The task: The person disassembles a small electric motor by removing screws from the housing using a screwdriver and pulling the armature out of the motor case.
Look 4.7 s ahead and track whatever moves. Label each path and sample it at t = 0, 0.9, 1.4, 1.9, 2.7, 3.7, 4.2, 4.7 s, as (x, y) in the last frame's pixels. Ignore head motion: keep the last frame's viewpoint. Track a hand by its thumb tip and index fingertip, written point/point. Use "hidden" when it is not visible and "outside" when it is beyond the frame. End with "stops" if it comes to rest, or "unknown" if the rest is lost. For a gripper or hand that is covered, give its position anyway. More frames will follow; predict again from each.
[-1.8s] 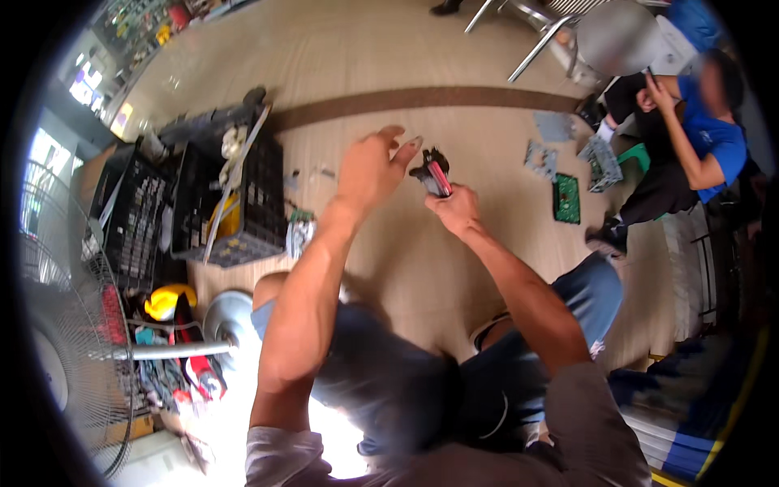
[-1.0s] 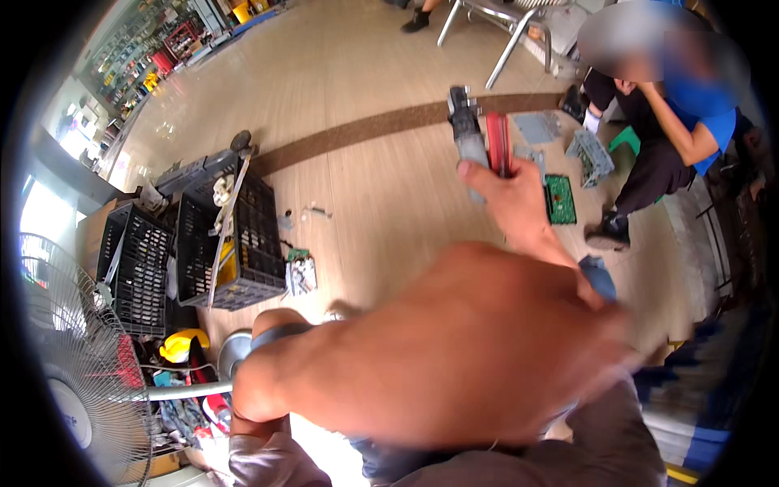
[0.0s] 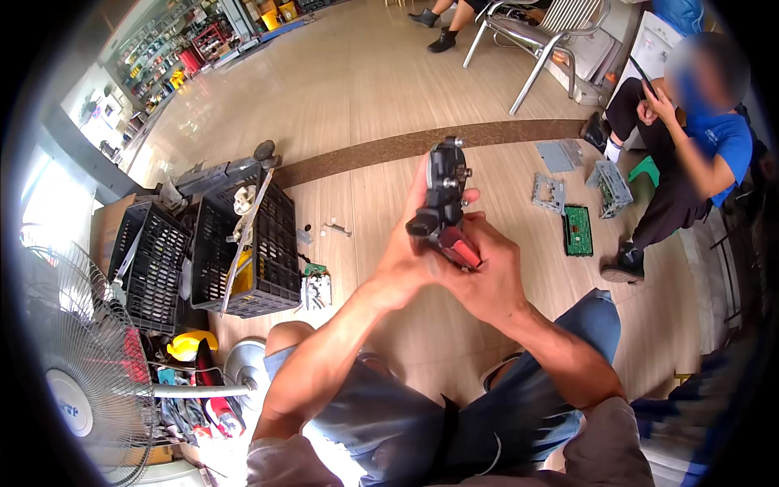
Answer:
black and silver electric gear motor: (441, 201) (404, 221) (408, 222) (417, 224) (416, 215) (386, 204) stops
red-handled screwdriver: (463, 250) (543, 165) (559, 171) (550, 183) (547, 183) (539, 173) stops
small silver screw: (459, 142) (416, 169) (424, 170) (432, 170) (432, 164) (420, 151) stops
small silver screw: hidden (418, 225) (423, 228) (437, 229) (440, 230) hidden hidden hidden
left hand: (433, 246)/(433, 152) (423, 225)/(421, 198) (424, 223)/(424, 201) (421, 221)/(437, 218) (440, 230)/(424, 179) (408, 224)/(368, 141) (405, 222)/(366, 143) (417, 223)/(376, 147)
right hand: (433, 251)/(446, 228) (531, 151)/(527, 150) (572, 159)/(638, 122) (589, 182)/(614, 154) (618, 186)/(615, 172) (607, 153)/(580, 141) (586, 163)/(564, 153) (592, 155)/(577, 141)

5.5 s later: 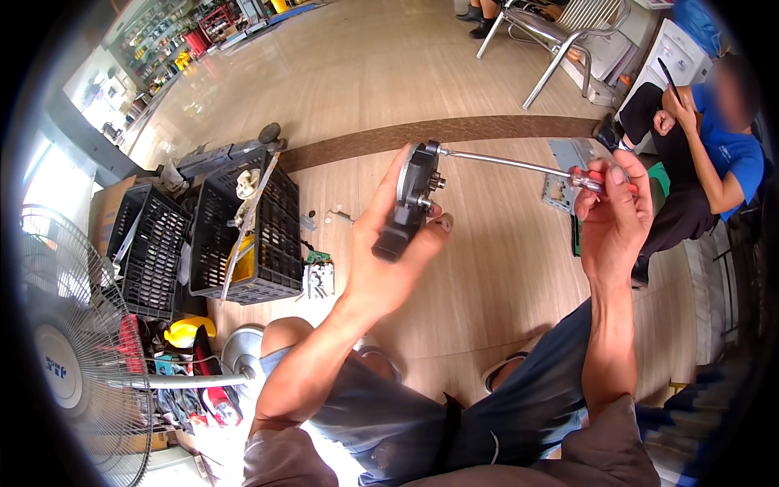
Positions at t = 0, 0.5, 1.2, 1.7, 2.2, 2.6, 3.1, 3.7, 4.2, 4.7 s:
black and silver electric gear motor: (411, 200) (448, 220) (464, 238) (465, 244) (463, 244) (463, 244) (460, 242) (455, 243) (443, 240) (447, 241)
red-handled screwdriver: (567, 177) (545, 264) (547, 232) (549, 234) (550, 238) (539, 260) (541, 255) (536, 255) (529, 244) (522, 236)
small silver screw: (443, 151) (484, 180) (505, 204) (508, 207) (509, 208) (508, 206) (505, 205) (501, 206) (482, 209) (486, 211)
left hand: (440, 225)/(410, 148) (467, 257)/(454, 178) (478, 274)/(472, 190) (478, 281)/(476, 192) (478, 279)/(474, 191) (479, 279)/(475, 191) (472, 279)/(472, 194) (471, 281)/(469, 195) (459, 276)/(455, 197) (460, 277)/(456, 202)
right hand: (620, 170)/(617, 150) (548, 188)/(541, 182) (507, 212)/(514, 202) (514, 208)/(507, 220) (508, 219)/(515, 205) (523, 199)/(515, 204) (507, 213)/(508, 211) (502, 217)/(507, 206) (487, 210)/(488, 212) (485, 221)/(489, 205)

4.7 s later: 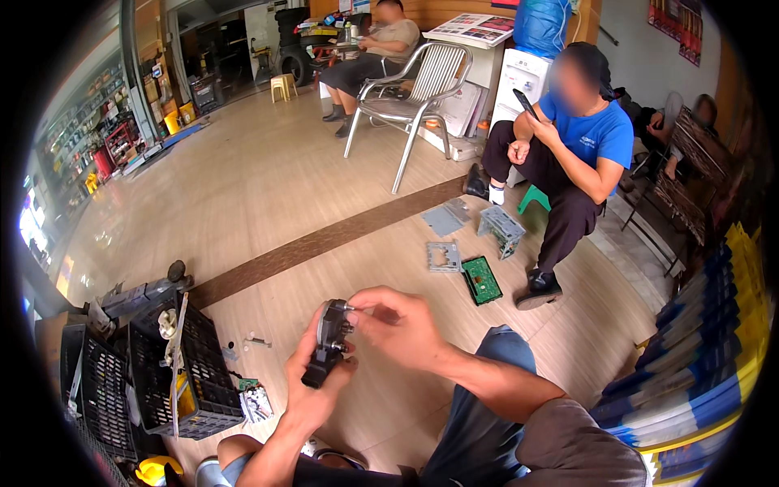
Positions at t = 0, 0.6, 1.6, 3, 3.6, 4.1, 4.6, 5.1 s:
red-handled screwdriver: (387, 317) (400, 319) (397, 335) (398, 324) (401, 311) (405, 307) (403, 312) (399, 316)
small silver screw: (349, 308) (358, 297) (348, 296) (353, 297) (356, 298) (360, 291) (354, 296) (354, 300)
left hand: (349, 366)/(326, 308) (357, 358)/(335, 303) (351, 359)/(328, 301) (354, 360)/(329, 299) (354, 363)/(331, 301) (343, 357)/(347, 322) (350, 360)/(348, 317) (354, 365)/(335, 305)
right hand: (352, 316)/(350, 303) (359, 305)/(358, 293) (356, 292)/(355, 298) (353, 304)/(356, 304) (360, 309)/(358, 295) (366, 301)/(363, 284) (363, 302)/(358, 288) (362, 305)/(357, 293)

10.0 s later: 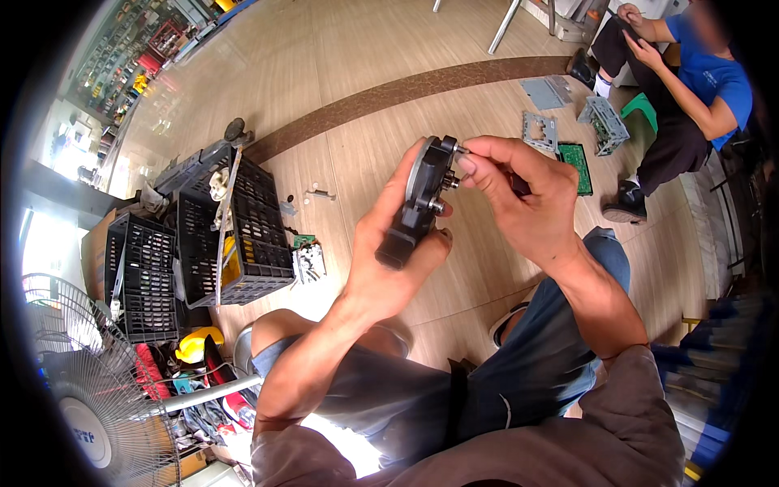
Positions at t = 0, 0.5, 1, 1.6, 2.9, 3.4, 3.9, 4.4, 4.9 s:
red-handled screwdriver: (519, 185) (517, 185) (517, 191) (520, 191) (500, 234) stops
left hand: (440, 238)/(423, 145) (436, 240)/(423, 143) (422, 240)/(420, 150) (424, 243)/(427, 152) (423, 239)/(417, 146) stops
right hand: (467, 160)/(472, 146) (467, 159)/(472, 147) (475, 168)/(475, 156) (474, 169)/(478, 156) (479, 141)/(457, 175) (479, 139)/(458, 168) (484, 136)/(466, 155) (477, 148)/(461, 147) (477, 144)/(459, 169)

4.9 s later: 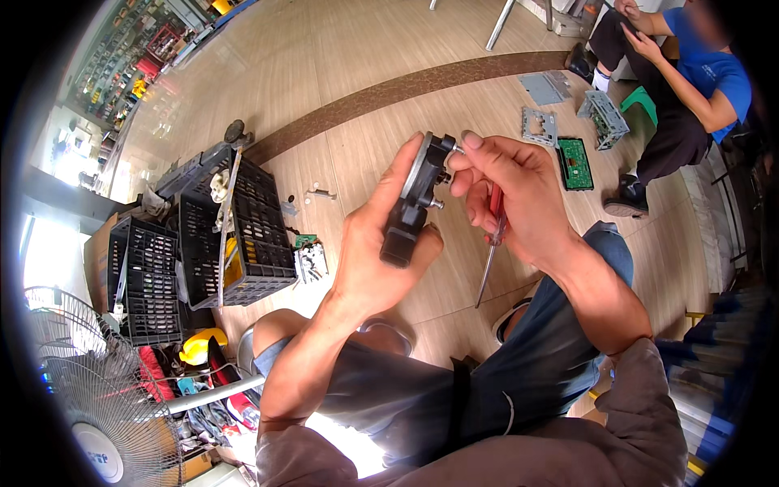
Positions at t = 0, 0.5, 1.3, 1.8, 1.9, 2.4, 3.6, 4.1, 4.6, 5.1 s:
black and silver electric gear motor: (416, 197) (418, 196) (424, 194) (421, 199) (417, 195) (401, 192) (400, 185) (399, 184) (400, 185) (407, 189)
red-handled screwdriver: (497, 229) (498, 227) (502, 227) (501, 224) (501, 222) (504, 184) (488, 207) stops
small silver screw: (458, 149) (456, 149) (466, 147) (462, 152) (459, 149) (414, 126) (417, 118) (417, 115) (420, 120) (428, 125)
left hand: (424, 232)/(412, 139) (424, 232)/(413, 138) (434, 232)/(419, 138) (435, 236)/(422, 144) (435, 235)/(422, 143) (415, 224)/(420, 169) (422, 238)/(415, 154) (421, 238)/(410, 153) (425, 239)/(416, 155) (425, 240)/(416, 158)
right hand: (472, 139)/(455, 165) (473, 137)/(456, 165) (474, 144)/(463, 158) (471, 145)/(462, 160) (472, 143)/(463, 157) (453, 180)/(452, 173) (443, 194)/(442, 183) (442, 198)/(439, 177) (442, 200)/(440, 181) (439, 194)/(448, 187)

